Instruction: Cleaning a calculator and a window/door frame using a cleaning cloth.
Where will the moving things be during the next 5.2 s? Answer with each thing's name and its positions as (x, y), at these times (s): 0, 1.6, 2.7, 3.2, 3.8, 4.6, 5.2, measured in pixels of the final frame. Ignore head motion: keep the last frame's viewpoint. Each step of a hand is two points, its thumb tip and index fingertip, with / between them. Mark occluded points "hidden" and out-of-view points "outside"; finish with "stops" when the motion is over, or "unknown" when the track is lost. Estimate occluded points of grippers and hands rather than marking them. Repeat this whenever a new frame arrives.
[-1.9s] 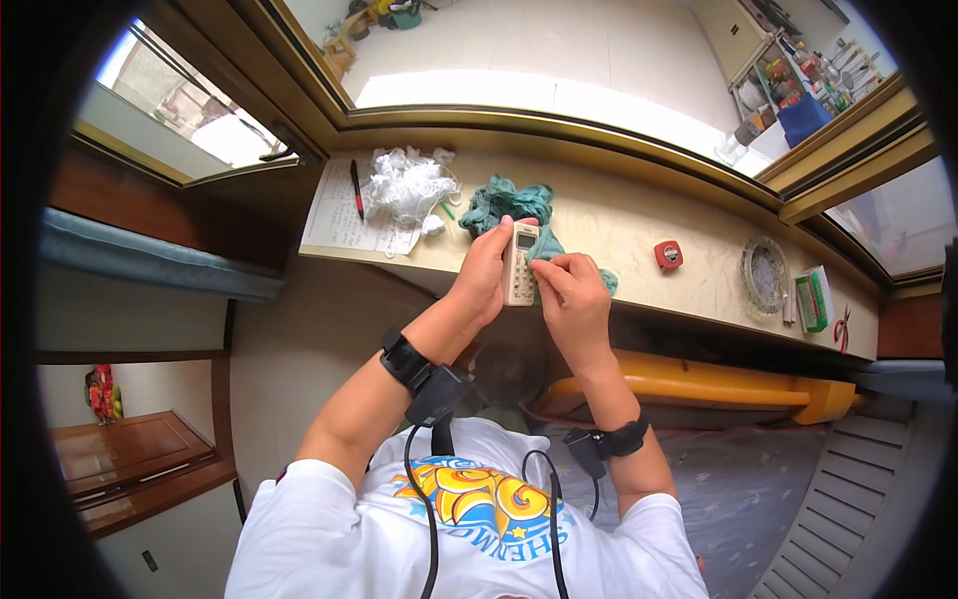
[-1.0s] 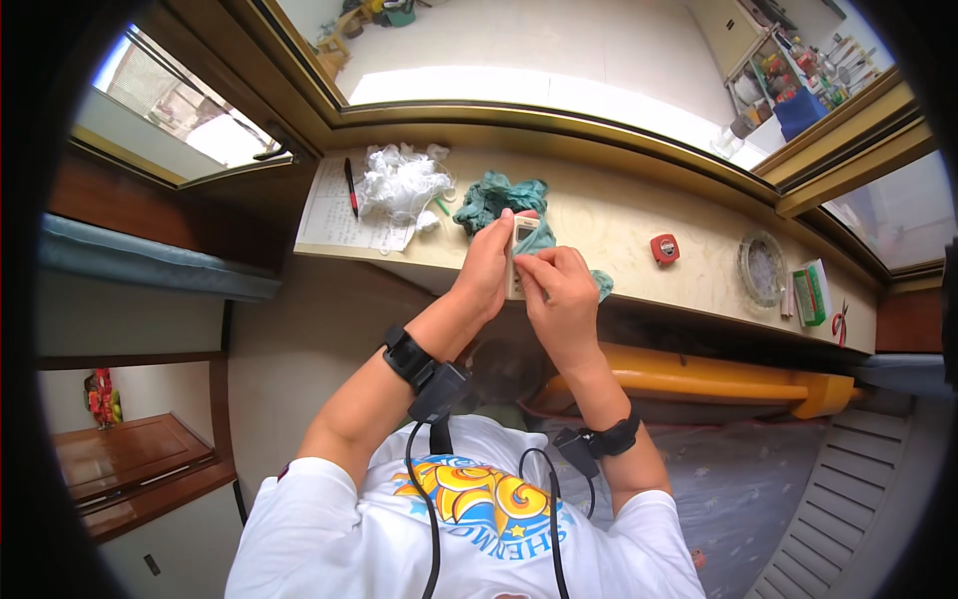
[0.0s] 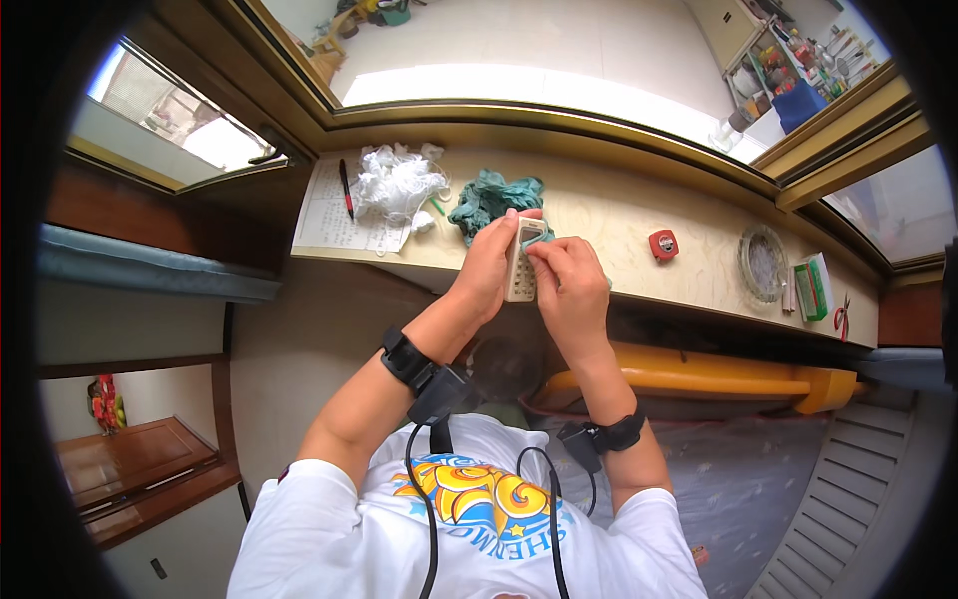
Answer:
teal cleaning cloth: (543, 241) (547, 250) (540, 261) (541, 262) (541, 302) (538, 298) (534, 310)
left hand: (510, 214)/(542, 215) (508, 205)/(539, 206) (498, 209)/(533, 210) (500, 209)/(535, 209) (498, 203)/(533, 204) (506, 208)/(538, 205) (507, 214)/(531, 199)
right hand: (544, 261)/(544, 255) (539, 275)/(541, 265) (534, 287)/(534, 280) (532, 288)/(531, 282) (557, 278)/(557, 269) (544, 276)/(543, 266) (546, 257)/(544, 246)

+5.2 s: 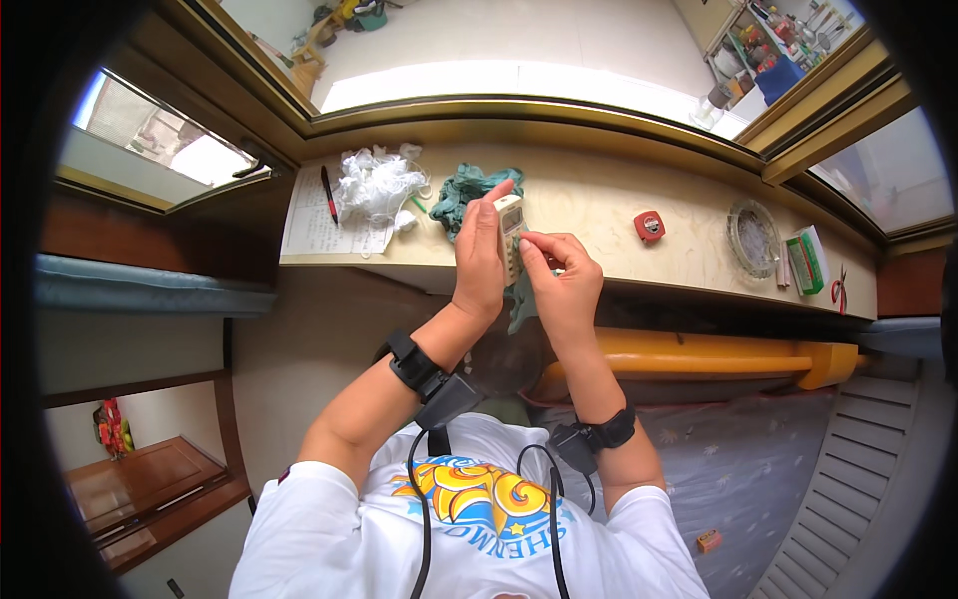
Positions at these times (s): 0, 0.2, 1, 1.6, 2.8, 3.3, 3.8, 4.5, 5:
teal cleaning cloth: (521, 299) (523, 298) (517, 301) (513, 290) (511, 281) (511, 282) (511, 299) (518, 306) (539, 287)
right hand: (529, 245)/(526, 235) (528, 251)/(526, 243) (522, 252)/(521, 245) (519, 265)/(519, 255) (517, 273)/(518, 266) (516, 274)/(516, 267) (516, 270)/(516, 262) (528, 255)/(529, 247) (553, 252)/(552, 249)

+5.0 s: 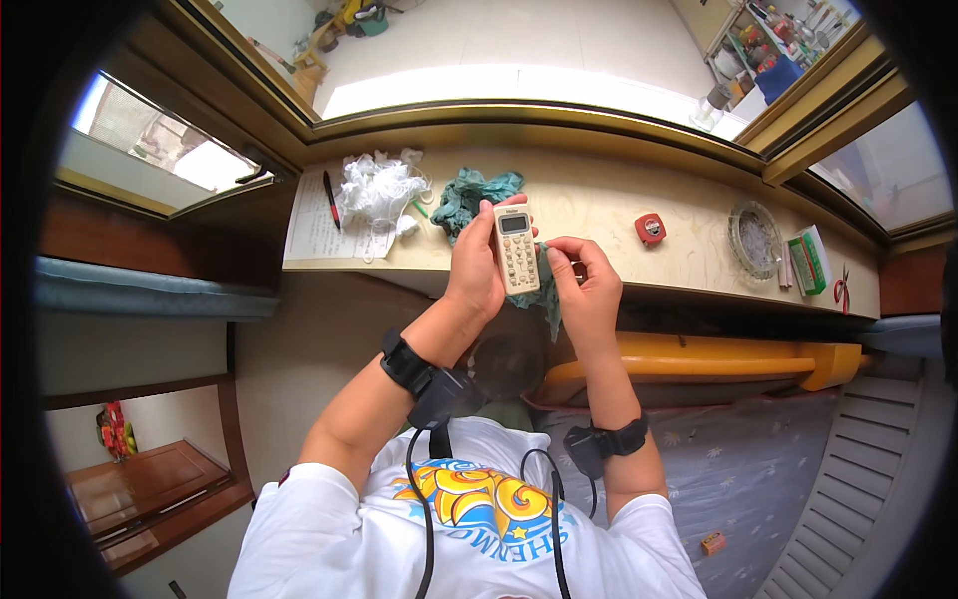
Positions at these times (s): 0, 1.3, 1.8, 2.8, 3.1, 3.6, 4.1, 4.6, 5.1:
teal cleaning cloth: (540, 291) (524, 299) (541, 295) (519, 297) (517, 295) (541, 293) (534, 302) stops
right hand: (554, 256)/(553, 252) (539, 270)/(542, 264) (558, 267)/(560, 264) (528, 288)/(529, 282) (524, 286)/(525, 281) (561, 273)/(562, 269) (552, 274)/(555, 268) stops

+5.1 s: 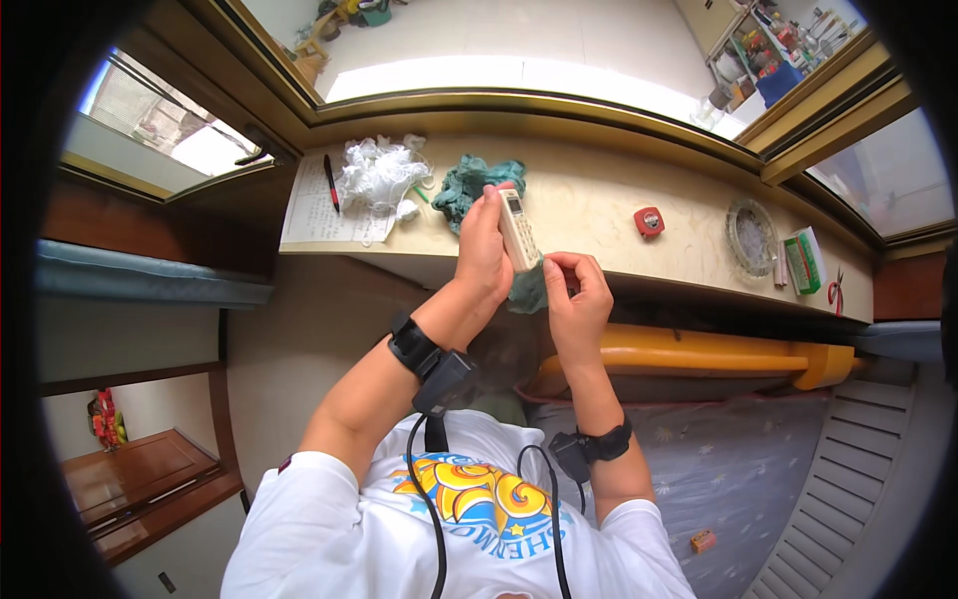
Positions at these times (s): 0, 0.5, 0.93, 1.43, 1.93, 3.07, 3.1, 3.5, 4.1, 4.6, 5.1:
cream calculator-like remote control: (519, 231) (528, 256) (510, 233) (495, 241) (513, 235) (535, 251) (534, 250) (526, 233) (541, 233) (534, 235) (541, 247)
teal cleaning cloth: (528, 289) (533, 303) (564, 225) (576, 202) (587, 204) (557, 226) (564, 230) (581, 213) (580, 225) (577, 229) (573, 249)
left hand: (486, 188)/(513, 186) (528, 210)/(530, 214) (492, 194)/(513, 195) (489, 216)/(501, 208) (503, 206)/(517, 200) (535, 222)/(549, 217) (532, 218)/(546, 214) (523, 198)/(534, 200) (540, 203)/(555, 198) (526, 204)/(552, 203) (540, 209)/(562, 209)
right hand: (550, 267)/(553, 264) (542, 251)/(545, 247) (625, 168)/(620, 170) (597, 233)/(601, 229) (604, 218)/(607, 220) (572, 205)/(577, 203) (584, 197)/(588, 197) (607, 218)/(607, 216) (556, 234)/(557, 227) (539, 249)/(539, 243) (559, 217)/(561, 213)

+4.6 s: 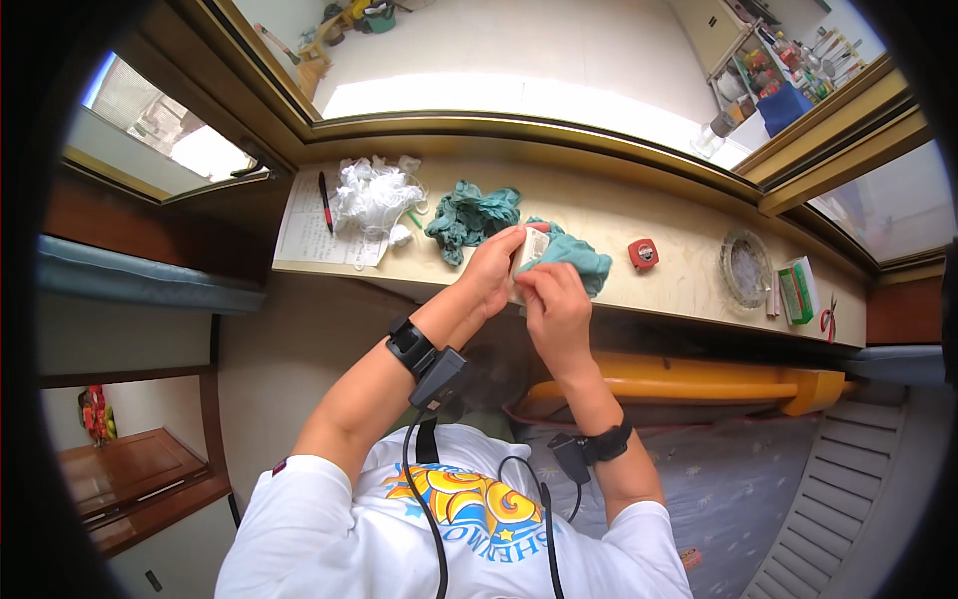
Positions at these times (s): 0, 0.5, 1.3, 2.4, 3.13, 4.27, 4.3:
cream calculator-like remote control: (528, 262) (535, 275) (531, 270) (560, 266) (555, 257) (559, 274) (559, 274)
teal cleaning cloth: (572, 261) (567, 280) (570, 254) (561, 283) (579, 270) (579, 285) (580, 285)
left hand: (522, 230)/(547, 230) (535, 237)/(557, 237) (540, 239)/(550, 218) (561, 282)/(554, 230) (560, 274)/(554, 218) (561, 284)/(563, 245) (563, 285)/(564, 244)
right hand: (533, 279)/(533, 274) (554, 247)/(557, 243) (568, 248)/(571, 240) (571, 245)/(571, 241) (595, 253)/(597, 249) (575, 288)/(582, 275) (575, 286)/(582, 274)

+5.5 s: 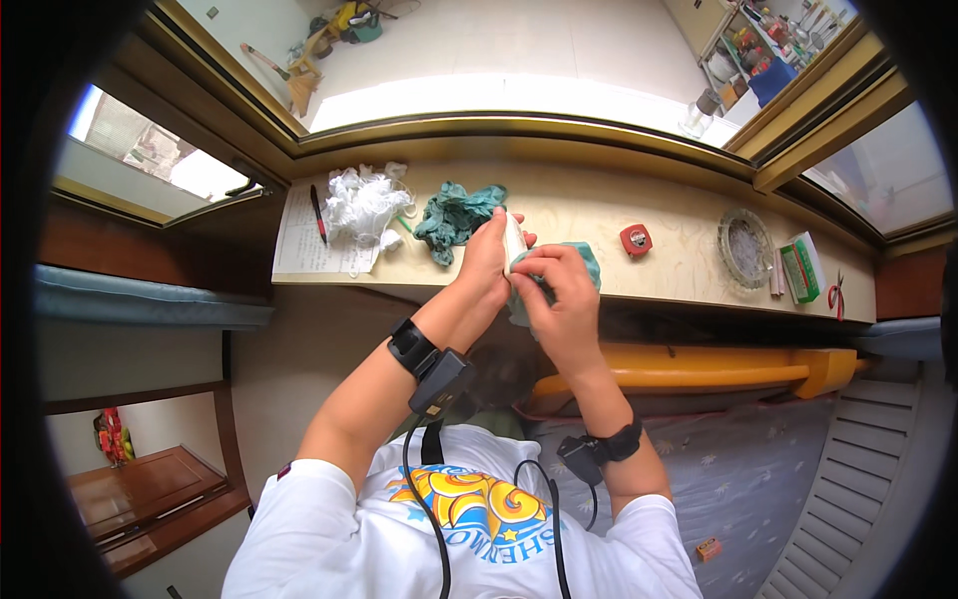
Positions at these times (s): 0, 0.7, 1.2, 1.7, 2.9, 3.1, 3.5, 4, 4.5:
cream calculator-like remote control: (513, 247) (500, 255) (478, 264) (614, 275) (669, 259) (683, 266) (672, 266) stops
teal cleaning cloth: (561, 270) (553, 266) (544, 231) stops
red and black pen: (317, 214) (317, 214) (317, 214) (317, 214) (317, 214) (317, 214) (317, 214) (317, 214) (324, 195)
left hand: (497, 207)/(520, 218) (477, 217)/(504, 227) (455, 228)/(471, 237) (511, 258)/(512, 255) (454, 283)/(463, 286) (467, 278)/(473, 282) (392, 257)/(372, 245) (373, 250)/(334, 199) (378, 246)/(354, 190)
right hand: (529, 273)/(534, 267) (527, 280)/(533, 276) (538, 254)/(559, 219) (615, 291)/(623, 274) (665, 287)/(678, 267) (682, 295)/(692, 274) (530, 281)/(542, 244) (410, 260)/(394, 183) (410, 248)/(400, 181)

